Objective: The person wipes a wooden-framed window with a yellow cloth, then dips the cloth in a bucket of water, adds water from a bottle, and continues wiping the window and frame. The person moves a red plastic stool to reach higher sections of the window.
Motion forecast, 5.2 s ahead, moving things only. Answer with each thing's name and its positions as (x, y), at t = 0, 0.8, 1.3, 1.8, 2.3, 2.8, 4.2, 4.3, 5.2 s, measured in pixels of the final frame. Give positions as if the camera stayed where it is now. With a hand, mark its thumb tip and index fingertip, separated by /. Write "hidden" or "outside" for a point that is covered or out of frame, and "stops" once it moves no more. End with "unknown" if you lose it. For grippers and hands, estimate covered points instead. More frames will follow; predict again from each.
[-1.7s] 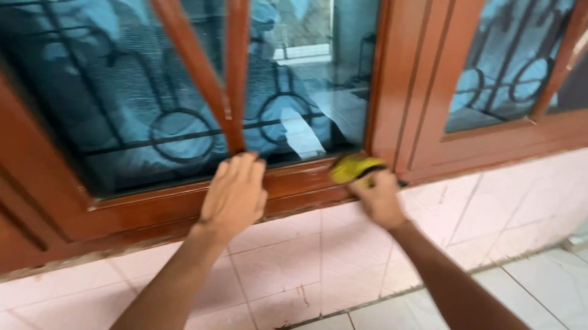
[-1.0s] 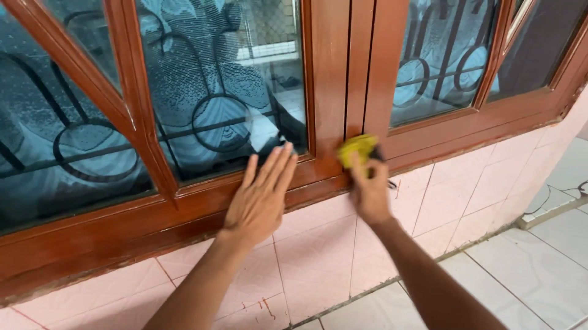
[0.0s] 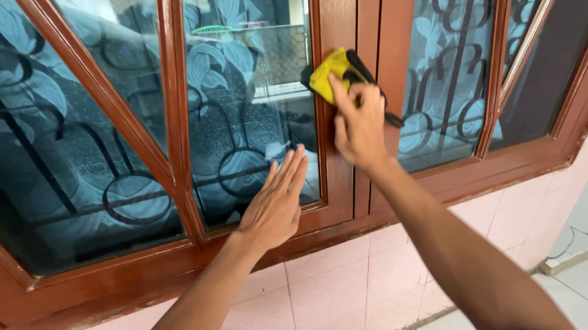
yellow cloth with black trim: (340, 77) (328, 62) (316, 108) (322, 105) (285, 214) (276, 307) outside outside outside
left hand: (289, 203)/(305, 159) (278, 121)/(304, 69) (284, 134)/(307, 93) (274, 146)/(291, 103) (204, 205)/(211, 180) (186, 320)/(191, 282) outside outside outside
right hand: (341, 113)/(327, 81) (311, 90)/(309, 80) (303, 125)/(307, 110) (321, 116)/(326, 115) (289, 195)/(284, 193) (288, 280)/(289, 272) outside outside outside

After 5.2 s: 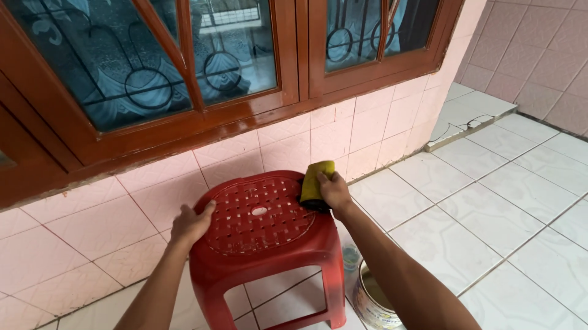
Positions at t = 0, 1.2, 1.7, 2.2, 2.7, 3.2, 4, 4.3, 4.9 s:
yellow cloth with black trim: (316, 185) outside outside outside outside (330, 8) (331, 76) (330, 25) outside
red plastic stool: (262, 229) (285, 96) stops
left hand: (218, 202)/(188, 209) outside outside outside outside outside outside outside outside
right hand: (314, 172)/(317, 177) outside outside outside outside (320, 7)/(340, 10) (322, 75)/(338, 79) (320, 22)/(340, 30) outside

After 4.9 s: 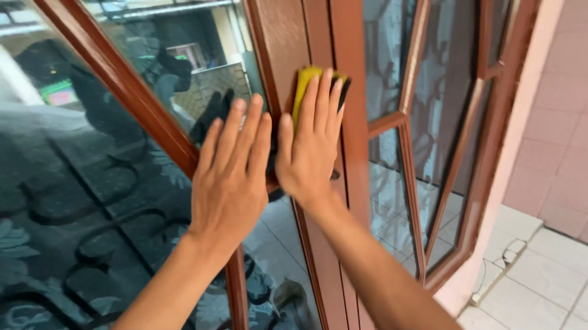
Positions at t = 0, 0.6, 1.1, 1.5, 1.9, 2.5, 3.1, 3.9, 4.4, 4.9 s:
yellow cloth with black trim: (318, 93) (314, 103) (313, 101) (330, 30) (363, 160) (545, 329) outside outside outside outside
left hand: (262, 148)/(269, 114) (225, 123)/(237, 74) (246, 57)/outside (274, 68)/outside (330, 112)/(314, 92) (501, 281)/(468, 270) outside outside outside outside
right hand: (288, 122)/(316, 84) (289, 135)/(304, 92) (299, 138)/(307, 95) (316, 69)/(339, 21) (380, 127)/(350, 134) outside/(576, 329) outside outside outside outside

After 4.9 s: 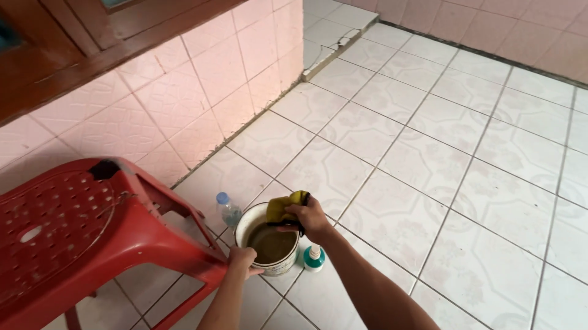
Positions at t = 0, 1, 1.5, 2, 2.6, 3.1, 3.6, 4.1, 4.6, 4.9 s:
yellow cloth with black trim: (285, 210) (332, 117) outside hidden outside outside hidden hidden outside outside
small white bucket: (269, 240) (300, 168) outside hidden hidden hidden hidden hidden hidden hidden
left hand: (254, 257)/(245, 248) (274, 206)/(270, 181) outside unknown
right hand: (286, 208)/(285, 204) (329, 112)/(330, 111) outside unknown

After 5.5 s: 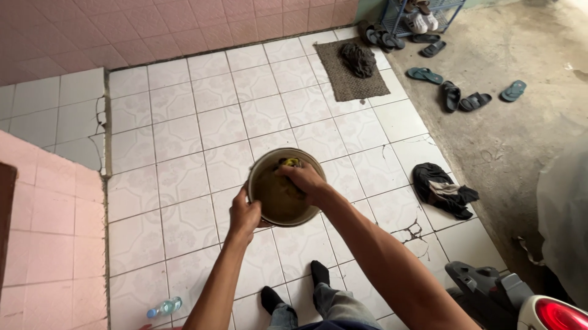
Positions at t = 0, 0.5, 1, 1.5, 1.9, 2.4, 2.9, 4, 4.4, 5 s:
yellow cloth with black trim: (289, 172) (278, 167) (277, 187) (276, 195) (284, 183) (270, 193) (279, 195) (273, 183) (272, 178) (259, 174)
small white bucket: (287, 187) (277, 184) (283, 185) (289, 189) (291, 187) (289, 186) (291, 187) (283, 186) (276, 183) (261, 185)
left hand: (257, 203)/(252, 180) (253, 202)/(245, 181) (255, 203)/(246, 178) (261, 201)/(253, 176) (261, 202)/(254, 176) (258, 202)/(251, 176) (258, 203)/(252, 174) (254, 204)/(244, 182) (249, 204)/(238, 183) (235, 208)/(222, 188)
right hand: (274, 168)/(279, 173) (266, 162)/(277, 167) (279, 194)/(284, 185) (263, 200)/(276, 192) (270, 190)/(278, 177) (266, 201)/(276, 196) (277, 206)/(281, 195) (260, 173)/(269, 180) (269, 164)/(276, 179) (245, 163)/(252, 162)

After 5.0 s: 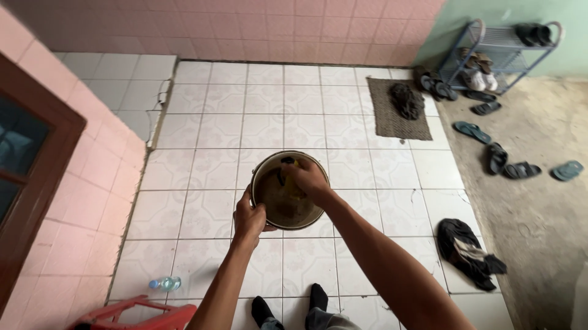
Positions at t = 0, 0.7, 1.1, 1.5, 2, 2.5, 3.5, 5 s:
yellow cloth with black trim: (289, 179) (241, 195) (199, 219) (178, 232) (164, 236) (185, 234) (186, 236) (169, 237)
small white bucket: (289, 190) (231, 209) (189, 233) (155, 246) (153, 241) (182, 245) (185, 260) (185, 260)
left hand: (260, 204)/(252, 183) (210, 234)/(198, 212) (171, 258)/(160, 237) (141, 270)/(133, 248) (148, 260)/(136, 247) (177, 257)/(167, 254) (181, 250)/(163, 256) (154, 232)/(157, 232)
right hand: (280, 165)/(285, 166) (222, 194)/(230, 189) (186, 213)/(194, 219) (169, 225)/(175, 232) (152, 235)/(156, 227) (185, 229)/(187, 230) (180, 232)/(184, 230) (175, 226)/(172, 225)

